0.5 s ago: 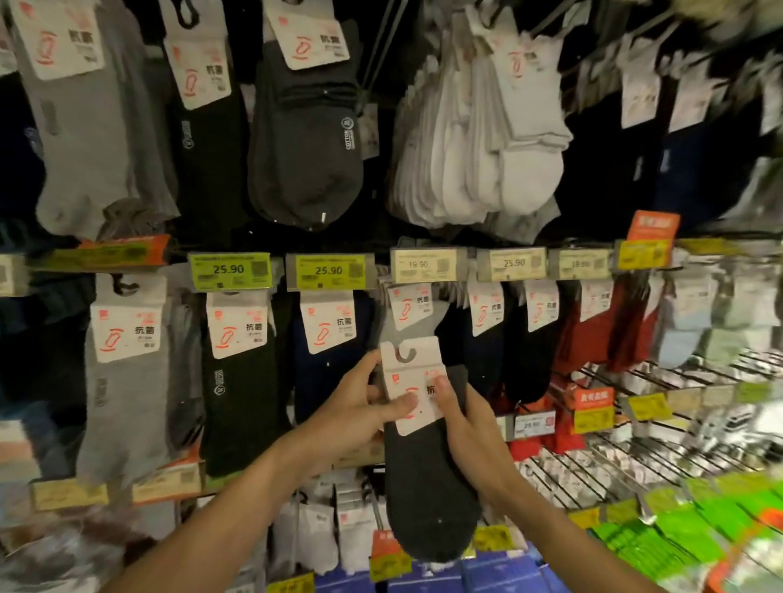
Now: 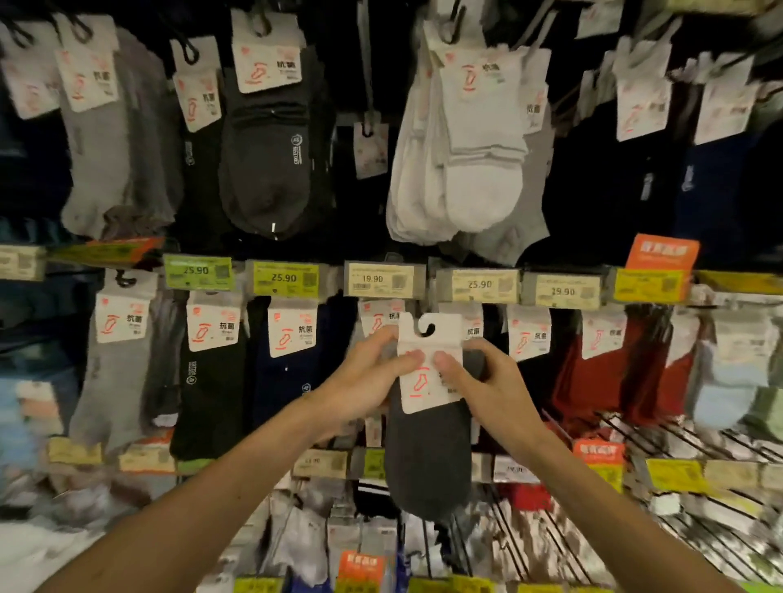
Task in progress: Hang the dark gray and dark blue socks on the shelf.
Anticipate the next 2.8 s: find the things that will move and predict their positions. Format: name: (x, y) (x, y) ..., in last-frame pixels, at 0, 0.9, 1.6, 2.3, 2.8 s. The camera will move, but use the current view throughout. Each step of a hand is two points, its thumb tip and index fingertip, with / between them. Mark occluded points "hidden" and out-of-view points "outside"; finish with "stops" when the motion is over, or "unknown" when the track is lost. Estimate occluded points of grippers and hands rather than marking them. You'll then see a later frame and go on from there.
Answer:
dark gray socks with white label: (429, 418) (559, 470) (502, 377) (480, 362) (472, 355)
hinged price tag holder: (482, 285) (482, 285) (478, 256) (470, 252) (467, 255)
left hand: (422, 353)/(429, 336) (527, 398)/(507, 352) (486, 313)/(473, 250) (469, 301)/(460, 247) (465, 313)/(455, 252)
right hand: (438, 355)/(436, 356) (544, 403)/(544, 387) (495, 314)/(500, 301) (473, 300)/(475, 281) (471, 323)/(477, 293)

